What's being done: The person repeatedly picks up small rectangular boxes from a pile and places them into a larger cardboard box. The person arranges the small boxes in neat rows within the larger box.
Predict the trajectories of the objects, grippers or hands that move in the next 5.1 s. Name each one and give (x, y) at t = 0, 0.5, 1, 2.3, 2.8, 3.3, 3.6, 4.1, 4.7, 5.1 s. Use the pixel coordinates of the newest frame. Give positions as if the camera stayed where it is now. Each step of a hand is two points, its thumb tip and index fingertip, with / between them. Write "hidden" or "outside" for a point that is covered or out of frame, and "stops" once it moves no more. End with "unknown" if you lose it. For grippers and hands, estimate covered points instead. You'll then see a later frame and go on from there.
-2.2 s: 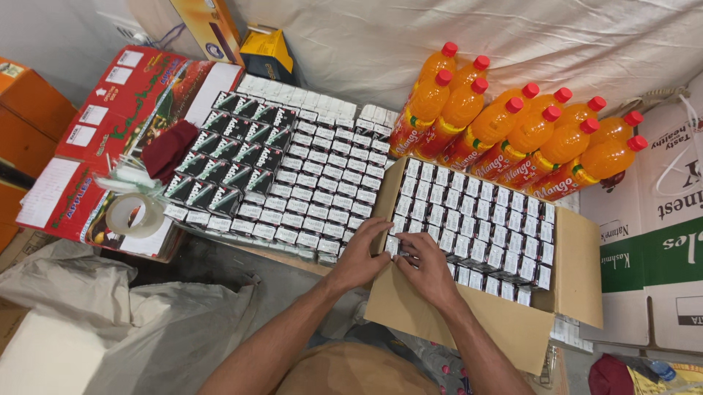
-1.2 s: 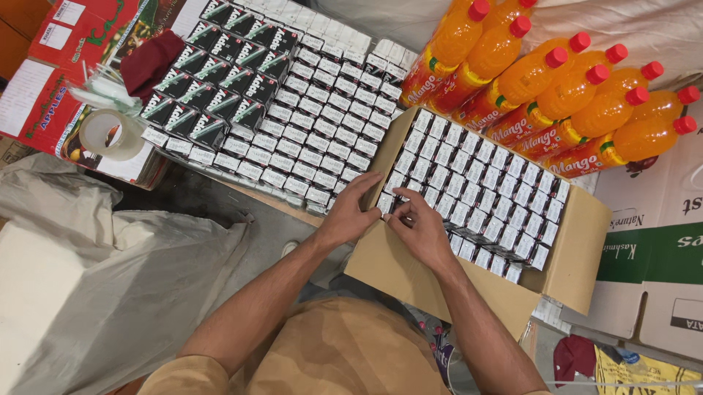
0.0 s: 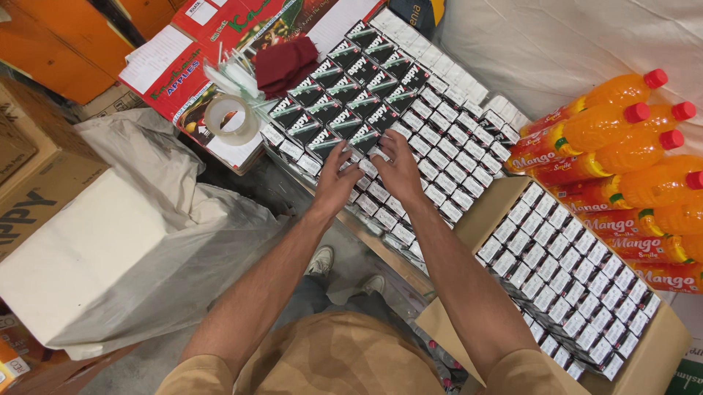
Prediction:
small black Appy juice carton: (364, 138) (364, 141) (368, 156) (524, 259) (510, 288) (496, 282) (493, 284) (488, 282) (494, 285) (494, 285)
left hand: (361, 174)/(343, 140) (359, 174)/(345, 145) (361, 169)/(350, 145) (540, 264)/(506, 230) (512, 291)/(518, 243) (494, 283)/(501, 240) (490, 287)/(502, 247) (490, 286)/(500, 250) (477, 261)/(479, 228) (422, 204)/(413, 163)
right hand: (373, 156)/(388, 131) (367, 157)/(379, 136) (374, 175)/(379, 143) (519, 282)/(553, 255) (510, 312)/(530, 279) (495, 307)/(509, 276) (500, 304)/(509, 280) (497, 291)/(482, 299) (503, 285)/(499, 287) (428, 203)/(437, 171)

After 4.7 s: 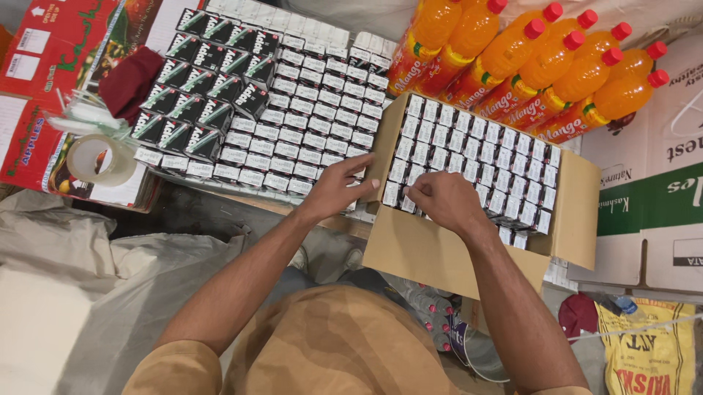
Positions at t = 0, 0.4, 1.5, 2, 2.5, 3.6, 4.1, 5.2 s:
small black Appy juice carton: (252, 100) (252, 100) (265, 123) (312, 124) (399, 160) (427, 198) stops
left hand: (378, 184)/(373, 155) (309, 156)/(288, 122) (263, 147)/(243, 125) (305, 115)/(288, 116) (399, 156)/(397, 145) (434, 206)/(427, 185) (430, 205)/(424, 193) (427, 187)/(418, 184)
right hand: (408, 194)/(410, 198) (314, 152)/(311, 120) (272, 136)/(271, 103) (305, 137)/(313, 104) (397, 179)/(401, 144) (431, 216)/(431, 181) (443, 216)/(445, 201) (438, 206)/(439, 217)

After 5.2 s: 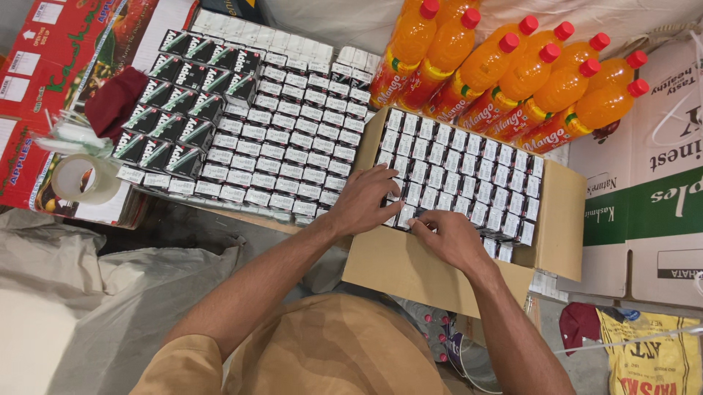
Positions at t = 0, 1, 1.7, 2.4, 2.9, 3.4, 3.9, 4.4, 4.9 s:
small black Appy juice carton: (406, 216) hidden hidden hidden (387, 219) stops
small black Appy juice carton: (241, 88) (241, 88) (239, 104) (272, 114) (357, 128) (432, 192) (421, 221) (416, 223) (413, 222)
left hand: (404, 203)/(396, 199) (246, 149)/(229, 125) (230, 117)/(214, 108) (253, 122)/(256, 116) (333, 137)/(343, 129) (422, 212)/(434, 171) (414, 237)/(434, 195) (406, 238)/(431, 200) (407, 228)/(423, 204)
right hand: (413, 223)/(415, 233) (255, 132)/(265, 101) (247, 117)/(257, 85) (270, 126)/(275, 93) (357, 146)/(367, 105) (434, 218)/(442, 177) (430, 246)/(427, 209) (423, 232)/(429, 214) (417, 232)/(427, 232)

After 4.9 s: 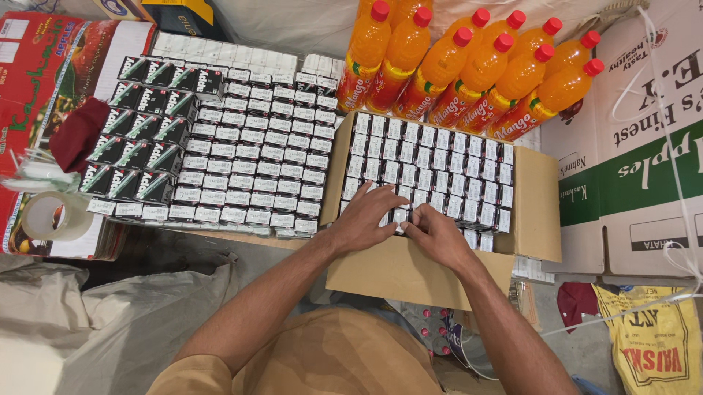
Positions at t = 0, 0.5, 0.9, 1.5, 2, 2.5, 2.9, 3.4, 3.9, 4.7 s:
small black Appy juice carton: (209, 82) (209, 82) (209, 82) (209, 82) (206, 90) (225, 101) (290, 127) (396, 185) (421, 222) (415, 226)
left hand: (395, 227)/(408, 201) (362, 201)/(368, 176) (280, 167)/(271, 140) (207, 121)/(198, 109) (196, 96)/(195, 103) (225, 104)/(233, 110) (293, 132)/(297, 132) (397, 197)/(397, 167) (413, 237)/(416, 210) (409, 239)/(409, 223)
right hand: (405, 229)/(415, 228) (381, 201)/(388, 199) (283, 166)/(285, 133) (213, 117)/(223, 80) (228, 109)/(219, 77) (235, 118)/(220, 79) (297, 149)/(291, 111) (401, 209)/(400, 170) (429, 244)/(420, 208) (417, 237)/(428, 228)

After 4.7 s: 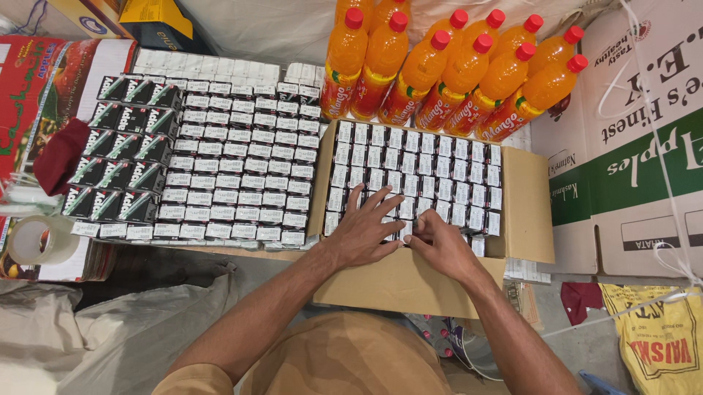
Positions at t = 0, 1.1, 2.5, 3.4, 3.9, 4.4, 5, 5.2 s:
small black Appy juice carton: (405, 230) (383, 235) stops
small black Appy juice carton: (138, 206) (138, 206) (178, 215) (393, 205) (444, 235) (437, 239) stops
left hand: (401, 243)/(400, 227) (247, 203)/(240, 172) (157, 226)/(154, 217) (371, 208)/(377, 197) (424, 232)/(426, 219) (426, 233)/(427, 225) stops
right hand: (409, 241)/(420, 231) (267, 205)/(259, 177) (183, 230)/(174, 197) (397, 229)/(404, 188) (453, 256)/(458, 218) (444, 258)/(443, 222) (435, 257)/(436, 225) (436, 258)/(437, 226)

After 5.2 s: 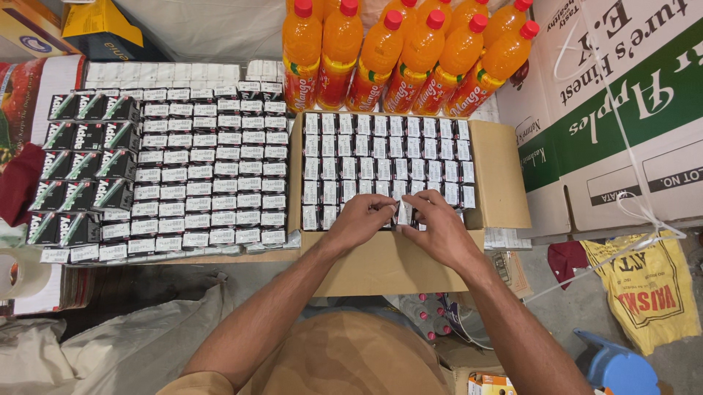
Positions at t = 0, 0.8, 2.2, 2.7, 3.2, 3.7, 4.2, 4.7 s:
small black Appy juice carton: (112, 194) (112, 194) (112, 194) (111, 194) (141, 189) (230, 175) (347, 177) (417, 201)
left hand: (390, 209)/(395, 201) (384, 206)/(390, 196) (94, 222)/(85, 212) (76, 214)/(77, 211) (115, 210)/(127, 202) (213, 183)/(209, 177) (336, 185)/(330, 168) (405, 203)/(414, 184)
right hand: (405, 230)/(402, 199) (403, 222)/(398, 200) (119, 210)/(119, 171) (116, 207)/(125, 164) (136, 203)/(123, 177) (220, 196)/(218, 160) (344, 202)/(352, 158) (422, 224)/(423, 184)

